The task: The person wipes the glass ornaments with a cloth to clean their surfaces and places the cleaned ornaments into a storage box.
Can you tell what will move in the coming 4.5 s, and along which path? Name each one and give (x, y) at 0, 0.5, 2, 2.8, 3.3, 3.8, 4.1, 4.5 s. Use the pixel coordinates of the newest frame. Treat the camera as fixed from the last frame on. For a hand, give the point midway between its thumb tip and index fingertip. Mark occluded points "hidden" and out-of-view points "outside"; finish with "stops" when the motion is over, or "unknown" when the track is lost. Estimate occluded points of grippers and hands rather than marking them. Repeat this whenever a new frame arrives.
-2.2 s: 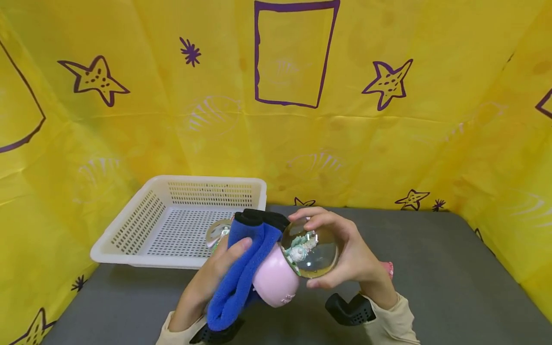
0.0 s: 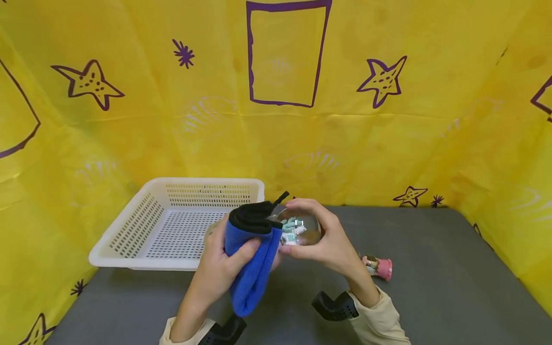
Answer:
blue cloth with black trim: (254, 255) (234, 265) (252, 258) (180, 243) (150, 246) (138, 247) (136, 247) (143, 246)
large snow globe with pale pink base: (292, 233) (291, 255) (291, 247) (296, 217) (271, 212) (228, 201) (220, 202) (221, 192)
left hand: (252, 230) (248, 238) (249, 232) (163, 220) (127, 221) (113, 222) (112, 221) (119, 222)
right hand: (282, 231) (292, 253) (282, 248) (296, 217) (272, 205) (227, 190) (219, 190) (215, 184)

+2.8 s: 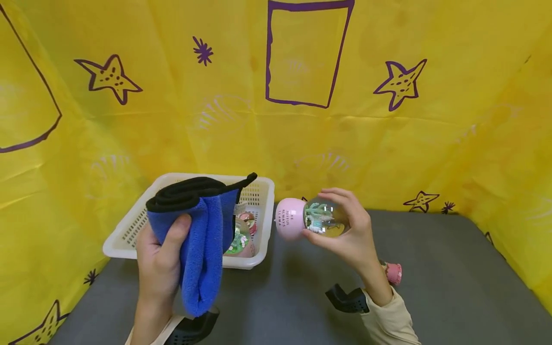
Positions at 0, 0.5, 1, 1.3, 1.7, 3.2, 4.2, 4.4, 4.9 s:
blue cloth with black trim: (198, 238) (170, 240) (158, 240) (156, 240) (163, 239) (158, 240) (163, 242) (166, 243) (183, 244)
large snow globe with pale pink base: (310, 218) (285, 212) (239, 198) (231, 198) (231, 188) (214, 208) stops
left hand: (183, 215) (148, 214) (135, 215) (134, 214) (141, 215) (140, 214) (145, 216) (149, 216) (169, 217)
right hand: (310, 217) (286, 205) (242, 188) (233, 188) (229, 182) (211, 209) (221, 205) (231, 210) (255, 224)

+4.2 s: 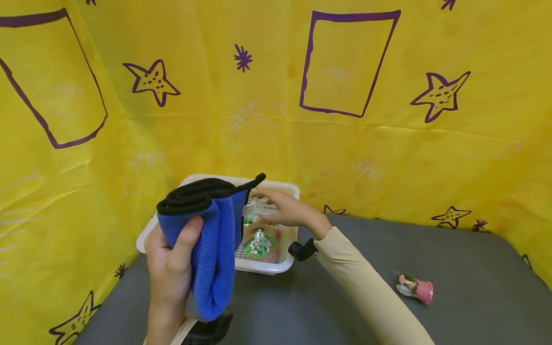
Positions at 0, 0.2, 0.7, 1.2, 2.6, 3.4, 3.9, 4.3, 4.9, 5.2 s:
blue cloth with black trim: (210, 242) (213, 244) (228, 245) (233, 246) (265, 259) (266, 258) (272, 258) (281, 258) (299, 258) (319, 271)
small snow globe with bright pink base: (414, 287) (414, 287) (414, 287) (414, 287) (414, 288) (384, 271) (367, 258) (360, 245) (343, 256) (352, 262)
left hand: (194, 216) (197, 216) (215, 218) (222, 219) (256, 234) (260, 235) (267, 235) (277, 234) (299, 236) (323, 247)
right hand: (251, 208) (262, 214) (287, 229) (309, 248) (392, 284) (370, 273) (356, 260) (346, 246) (329, 257) (328, 256)

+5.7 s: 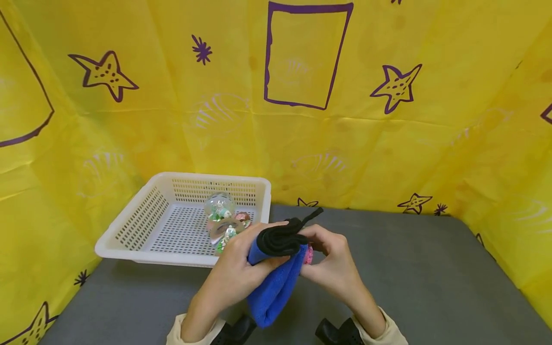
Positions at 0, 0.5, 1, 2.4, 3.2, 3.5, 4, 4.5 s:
blue cloth with black trim: (277, 268) (263, 260) (278, 267) (272, 269) (264, 267) (273, 267) (261, 269) (271, 269)
left hand: (286, 242) (269, 233) (288, 242) (280, 245) (274, 239) (284, 245) (267, 237) (278, 244)

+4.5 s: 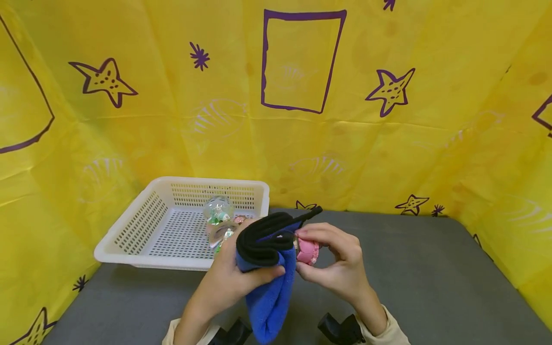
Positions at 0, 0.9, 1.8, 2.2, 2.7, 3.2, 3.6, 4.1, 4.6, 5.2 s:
small snow globe with bright pink base: (303, 250) (299, 245) (294, 255) (293, 255) (299, 251) (292, 255) (291, 250) (298, 245) (289, 253) (294, 238)
left hand: (275, 246) (267, 247) (268, 244) (270, 241) (280, 249) (267, 240) (270, 239) (275, 245) (265, 240) (263, 242)
right hand: (295, 252) (298, 242) (285, 260) (287, 265) (287, 251) (289, 263) (294, 267) (291, 250) (291, 266) (294, 237)

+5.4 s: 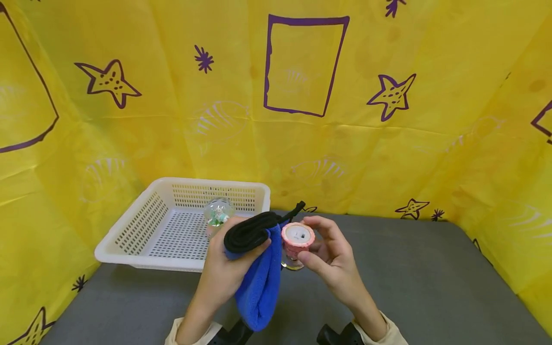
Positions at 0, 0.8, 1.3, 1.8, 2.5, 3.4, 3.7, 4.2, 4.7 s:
blue cloth with black trim: (257, 266) (271, 266) (263, 258) (262, 259) (262, 265) (266, 259) (261, 262) (267, 258) (258, 266)
small snow globe with bright pink base: (296, 245) (300, 249) (294, 242) (289, 249) (290, 252) (295, 245) (291, 253) (296, 246) (290, 260)
left hand: (261, 236) (281, 246) (269, 236) (269, 235) (271, 240) (274, 241) (269, 238) (276, 245) (267, 240)
right hand: (299, 237) (288, 243) (290, 247) (283, 252) (285, 259) (290, 249) (289, 258) (291, 248) (288, 265)

